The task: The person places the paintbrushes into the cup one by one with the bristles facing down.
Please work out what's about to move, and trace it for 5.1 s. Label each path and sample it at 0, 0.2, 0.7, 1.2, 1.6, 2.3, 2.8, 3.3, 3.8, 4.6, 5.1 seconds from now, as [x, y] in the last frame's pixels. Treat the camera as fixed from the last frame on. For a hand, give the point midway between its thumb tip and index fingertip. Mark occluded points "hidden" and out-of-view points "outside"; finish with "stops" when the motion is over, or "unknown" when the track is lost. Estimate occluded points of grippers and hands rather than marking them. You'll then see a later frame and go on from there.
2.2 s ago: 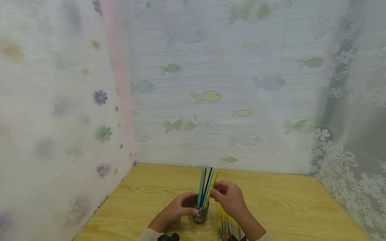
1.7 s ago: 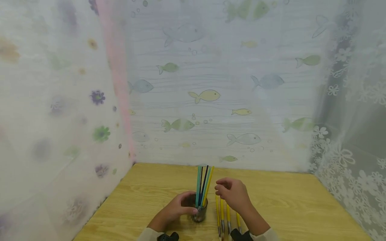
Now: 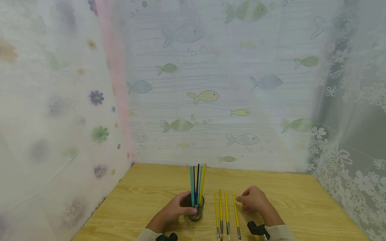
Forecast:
yellow paintbrush: [236, 215] [236, 215] [235, 216] [234, 213] [235, 206] [232, 192] [231, 186] [227, 182] [222, 179] [215, 181] [211, 185]
right hand: [237, 198] [235, 202] [231, 209] [232, 206] [231, 194] [231, 183] [231, 178] [226, 174] [222, 174] [217, 176] [212, 181]

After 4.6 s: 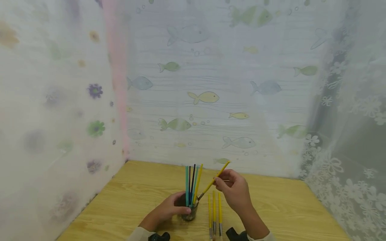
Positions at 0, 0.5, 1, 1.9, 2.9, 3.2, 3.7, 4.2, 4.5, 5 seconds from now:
yellow paintbrush: [213, 182] [207, 186] [203, 191] stops
right hand: [214, 177] [208, 182] [202, 188] [208, 186] [224, 193] [226, 195] [224, 200] [221, 204] [220, 205] [218, 206]

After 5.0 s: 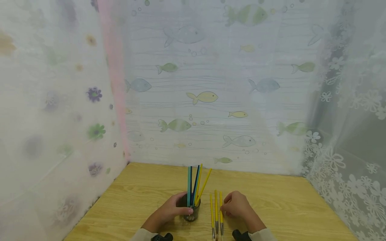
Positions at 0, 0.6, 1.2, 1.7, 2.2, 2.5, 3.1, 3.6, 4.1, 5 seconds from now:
yellow paintbrush: [221, 216] [225, 216] [226, 216] [226, 215] [226, 210] [225, 202] [225, 192] [224, 186] [224, 179] [213, 183]
right hand: [220, 206] [222, 206] [223, 206] [224, 203] [225, 196] [225, 188] [226, 182] [226, 178] [224, 175] [214, 180]

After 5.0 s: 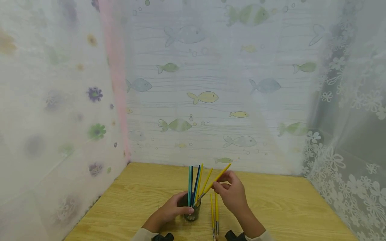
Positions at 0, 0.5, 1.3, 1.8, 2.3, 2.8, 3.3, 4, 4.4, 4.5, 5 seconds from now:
yellow paintbrush: [213, 183] [209, 188] stops
right hand: [214, 180] [208, 184] [206, 187] [205, 189] [212, 189] [217, 198] [219, 205] [215, 205] [217, 207] [218, 207] [221, 206]

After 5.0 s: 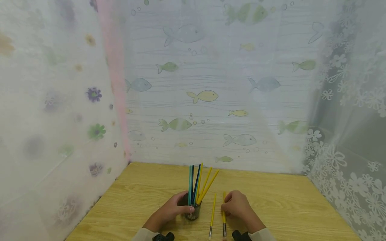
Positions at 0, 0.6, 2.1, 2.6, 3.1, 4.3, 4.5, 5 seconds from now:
yellow paintbrush: [224, 216] [225, 209] [221, 189] [219, 184] [219, 183] [216, 184] [214, 185] [209, 189]
right hand: [222, 205] [223, 194] [223, 179] [222, 176] [223, 176] [220, 176] [217, 178] [210, 184]

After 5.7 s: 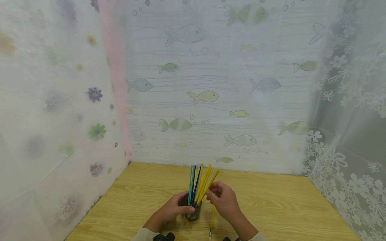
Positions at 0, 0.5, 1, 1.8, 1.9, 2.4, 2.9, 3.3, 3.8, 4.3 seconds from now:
thin yellow paintbrush: [213, 216] [213, 216] [213, 216] [213, 218] [213, 218] [217, 217] [225, 218] [231, 213] [233, 197] [235, 180]
right hand: [205, 190] [207, 195] [212, 202] [213, 211] [212, 212] [216, 215] [224, 215] [231, 205] [231, 190] [231, 176]

